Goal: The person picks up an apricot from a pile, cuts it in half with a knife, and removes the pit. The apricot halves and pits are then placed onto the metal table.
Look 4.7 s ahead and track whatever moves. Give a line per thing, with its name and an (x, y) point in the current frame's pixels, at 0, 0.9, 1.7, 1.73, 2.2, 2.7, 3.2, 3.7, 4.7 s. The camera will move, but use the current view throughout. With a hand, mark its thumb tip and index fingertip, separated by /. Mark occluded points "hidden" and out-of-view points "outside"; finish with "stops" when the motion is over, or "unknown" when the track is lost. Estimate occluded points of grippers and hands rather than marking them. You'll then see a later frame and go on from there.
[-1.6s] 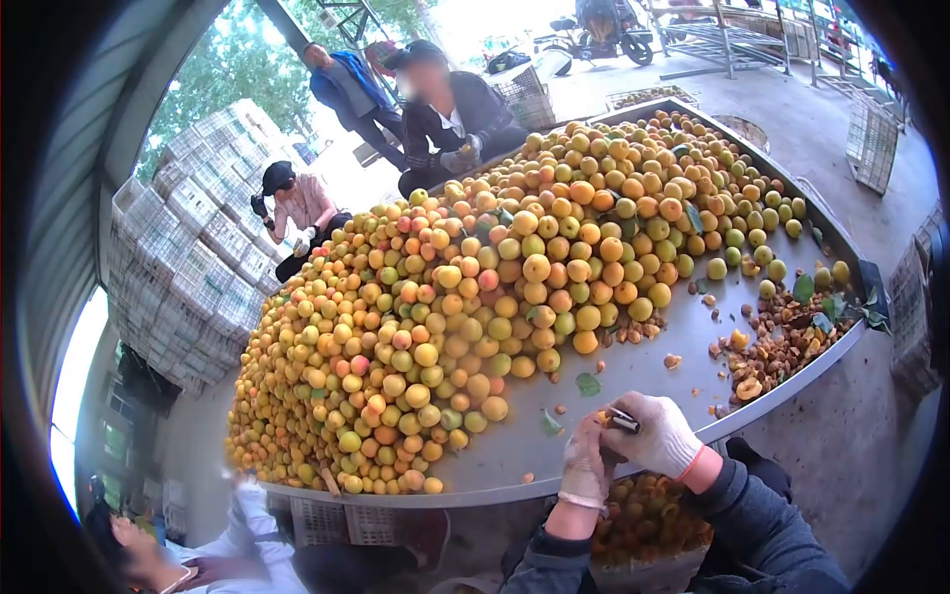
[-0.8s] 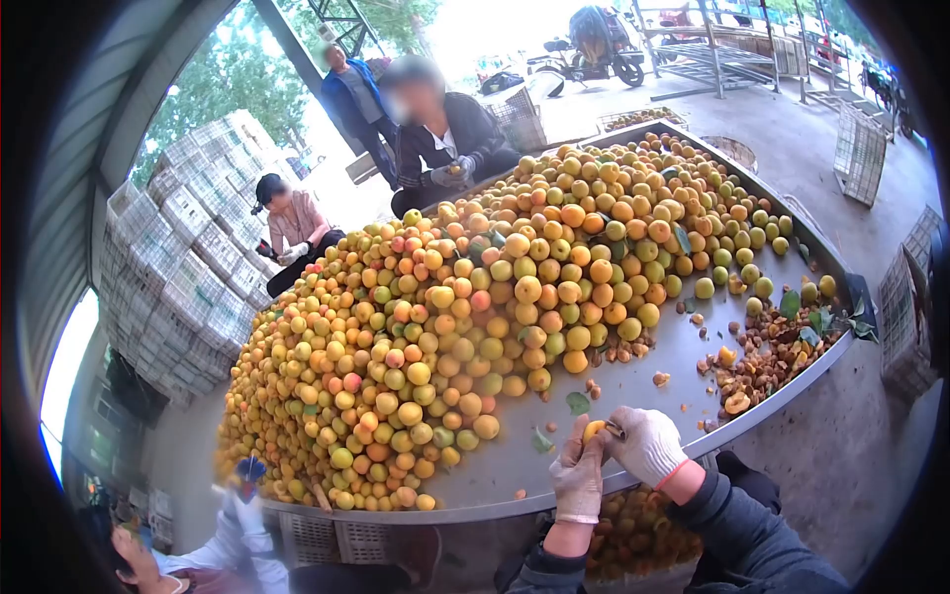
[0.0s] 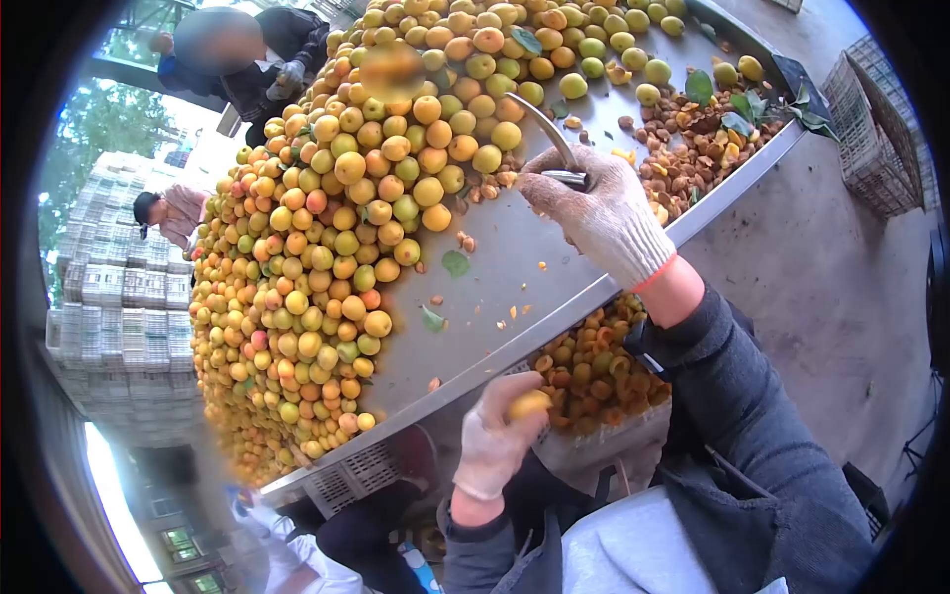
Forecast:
curved knife with red handle: (566, 160) (692, 109) (586, 145) (577, 147) (577, 169) (512, 231) (530, 226) (523, 219) (501, 245)
orange-yellow apricot: (435, 217) hidden hidden hidden (451, 287) (401, 305) (403, 306) (398, 321) (410, 313)
left hand: (537, 406)/(526, 372) (509, 189)/(480, 183) (432, 229)/(429, 224) (434, 231)/(433, 226) (474, 300)/(463, 289) (392, 321)/(387, 294) (380, 318)/(389, 290) (372, 322)/(389, 297) (394, 316)/(402, 291)
right hand: (535, 192)/(538, 190) (646, 121)/(638, 120) (541, 166)/(539, 166) (535, 171)/(532, 172) (555, 142)/(539, 137) (494, 250)/(485, 239) (512, 253)/(508, 247) (508, 250)/(504, 240) (500, 280)/(487, 274)

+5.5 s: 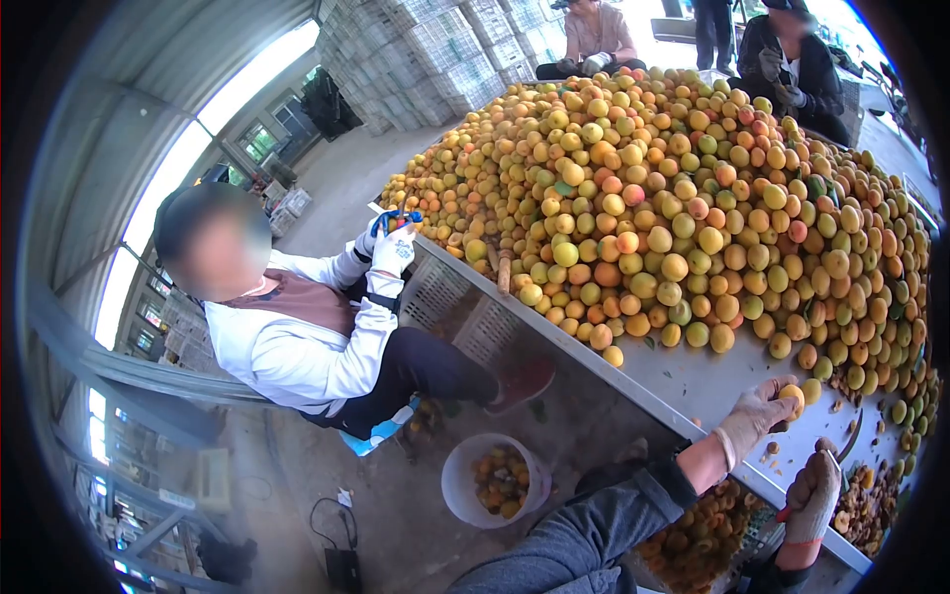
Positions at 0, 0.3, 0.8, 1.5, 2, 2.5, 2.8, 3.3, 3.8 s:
curved knife with red handle: (842, 450) (837, 449) (819, 450) (805, 460) (796, 467) (791, 472) (796, 466) (790, 468) (793, 450)
orange-yellow apricot: (790, 398) (780, 393) (776, 390) (815, 425) (814, 434) (810, 442) stops
left hand: (795, 398)/(798, 385) (779, 381)/(782, 371) (780, 403)/(779, 377) (818, 423)/(822, 406) (819, 436)/(816, 418) (818, 464)/(817, 432) (811, 476)/(822, 427) (800, 475)/(818, 426) (812, 472)/(818, 424)
right hand: (823, 449)/(818, 440) (823, 443)/(818, 434) (809, 445)/(809, 439) (794, 468)/(802, 450) (791, 469)/(796, 450) (788, 465)/(790, 453) (783, 465)/(788, 449) (780, 466)/(784, 448) (775, 471)/(778, 461)

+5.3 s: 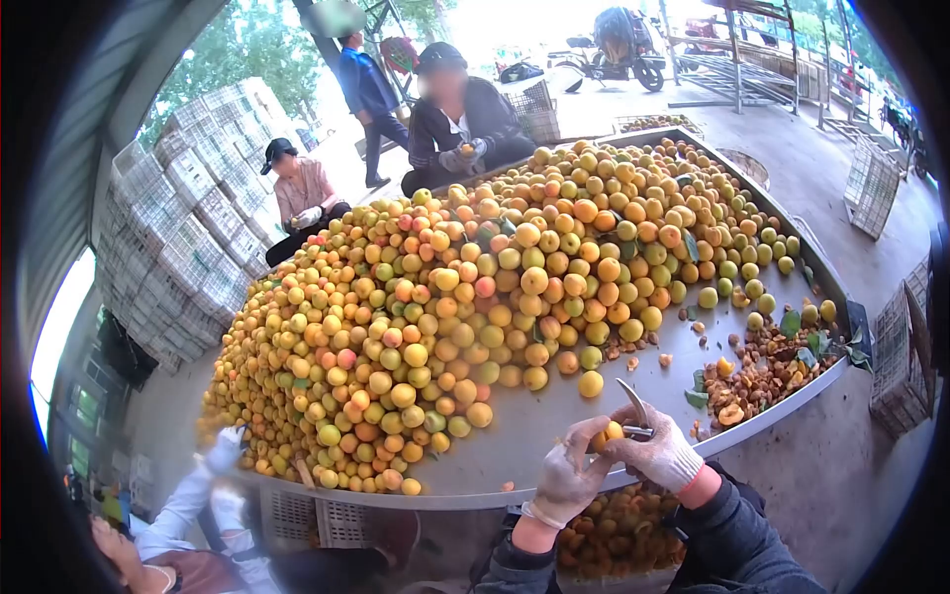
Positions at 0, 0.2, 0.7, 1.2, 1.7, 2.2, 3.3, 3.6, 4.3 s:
curved knife with red handle: (638, 416) (643, 411) (713, 380) (702, 404) (681, 375) (598, 433) (689, 369) (729, 361) (773, 351)
orange-yellow apricot: (606, 435) (590, 438) (587, 440) (615, 443) (608, 454) (574, 414) (613, 433) (621, 444) hidden
left hand: (616, 450)/(600, 419) (571, 433)/(572, 412) (561, 421)/(586, 419) (607, 431)/(621, 442) (593, 423)/(614, 437) (559, 414)/(567, 402) (620, 438)/(604, 421) (637, 451)/(614, 442) (620, 399)/(603, 385)
right hand: (610, 445)/(613, 423) (622, 428)/(609, 428) (669, 381)/(664, 366) (650, 402)/(645, 387) (654, 371)/(653, 359) (594, 432)/(587, 417) (667, 380)/(670, 366) (707, 368)/(707, 358) (751, 353)/(742, 348)

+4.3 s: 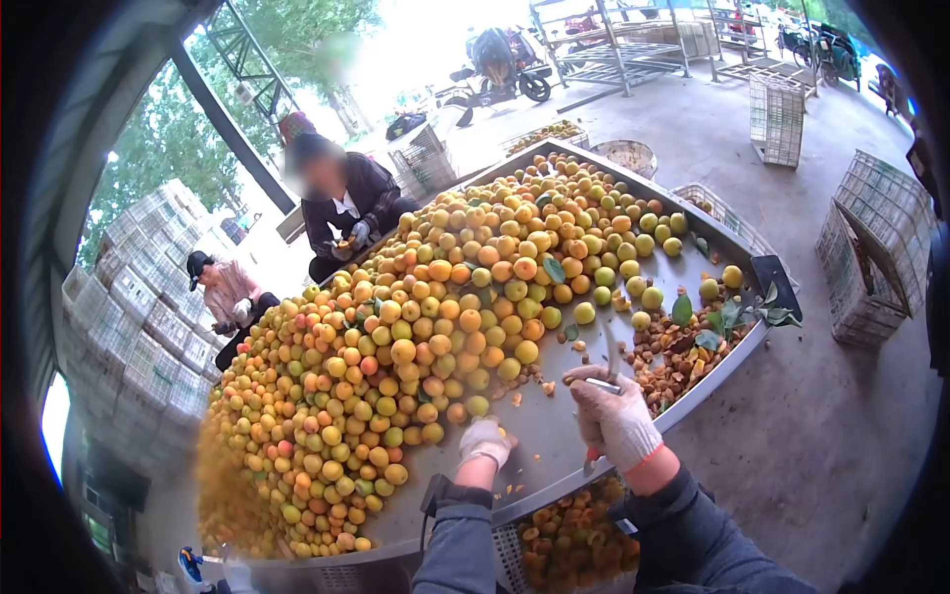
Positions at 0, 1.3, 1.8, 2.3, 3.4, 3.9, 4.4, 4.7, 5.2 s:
curved knife with red handle: (610, 374) (475, 480) (468, 489) (474, 489) (475, 490) (478, 486) (461, 488) (469, 495) (477, 500)
yellow apricot: hidden (429, 478) (435, 476) (444, 479) (453, 488) (460, 487) (454, 493) (455, 489) (447, 485)
left hand: (508, 436)/(494, 425) (412, 482)/(423, 458) (423, 486)/(430, 456) (444, 491)/(440, 460) (472, 495)/(448, 469) (482, 495)/(451, 470) (474, 499)/(455, 475) (473, 499)/(450, 473) (445, 489)/(438, 465)
right hand: (576, 386)/(571, 380) (465, 501)/(460, 493) (463, 509)/(455, 496) (469, 503)/(458, 488) (471, 508)/(466, 496) (474, 510)/(472, 500) (462, 521)/(458, 516) (467, 509)/(465, 502) (468, 504)/(474, 501)

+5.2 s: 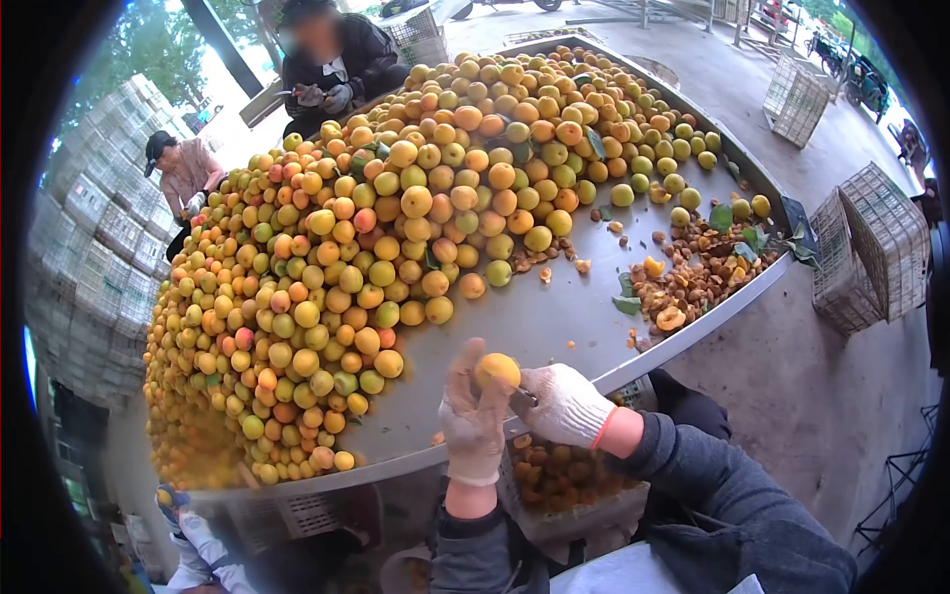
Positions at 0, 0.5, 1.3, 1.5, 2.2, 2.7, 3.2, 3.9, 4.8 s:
curved knife with red handle: (522, 395) (527, 394) (602, 290) (644, 288) (596, 277) (591, 291) (500, 378) (492, 379) (664, 252)
yellow apricot: (497, 373) (470, 381) (467, 383) (509, 392) (540, 399) (529, 392) (514, 381) (495, 364) hidden
left hand: (505, 378)/(482, 345) (494, 390)/(474, 359) (431, 368)/(467, 351) (481, 364)/(509, 359) (520, 362)/(541, 376) (503, 358)/(529, 374) (474, 358)/(487, 352) (494, 370)/(491, 354) (582, 356)/(556, 336)
right hand: (512, 401)/(516, 397) (539, 416)/(526, 421) (562, 307)/(551, 294) (591, 288)/(582, 269) (560, 285)/(551, 269) (558, 288)/(554, 274) (512, 379)/(503, 355) (512, 374)/(519, 364) (635, 262)/(632, 245)

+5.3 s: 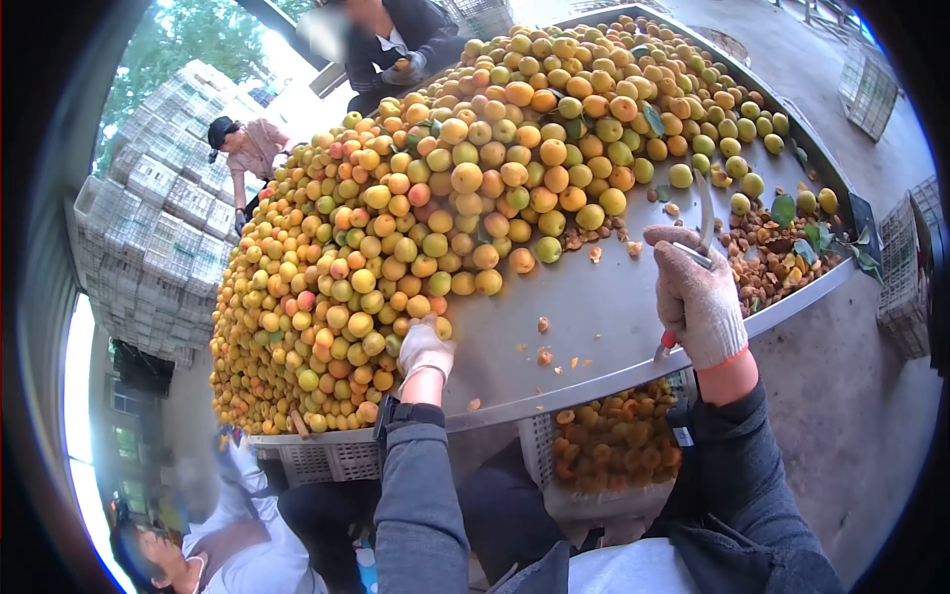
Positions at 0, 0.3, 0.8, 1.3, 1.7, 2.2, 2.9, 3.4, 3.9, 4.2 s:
curved knife with red handle: (701, 245) (648, 275) (566, 342) (544, 357) (541, 361) (551, 376) (545, 347) (541, 348) (537, 361) (535, 366)
yellow apricot: (441, 328) (454, 341) (500, 333) (508, 336) (500, 345) (522, 359) (530, 356) (519, 358) (519, 359) (505, 353)
left hand: (444, 335)/(428, 318) (459, 351)/(444, 331) (483, 342)/(490, 312) (487, 345)/(508, 315) (489, 355)/(504, 324) (536, 371)/(524, 335) (555, 366)/(526, 332) (539, 359)/(524, 335) (541, 370)/(512, 337) (513, 365)/(503, 331)
right hand: (661, 247)/(650, 240) (612, 282)/(604, 276) (551, 368)/(545, 358) (534, 378)/(529, 348) (536, 382)/(530, 364) (531, 386)/(528, 367) (538, 389)/(539, 380) (537, 384)/(534, 375) (529, 389)/(527, 385) (528, 395)/(525, 394)

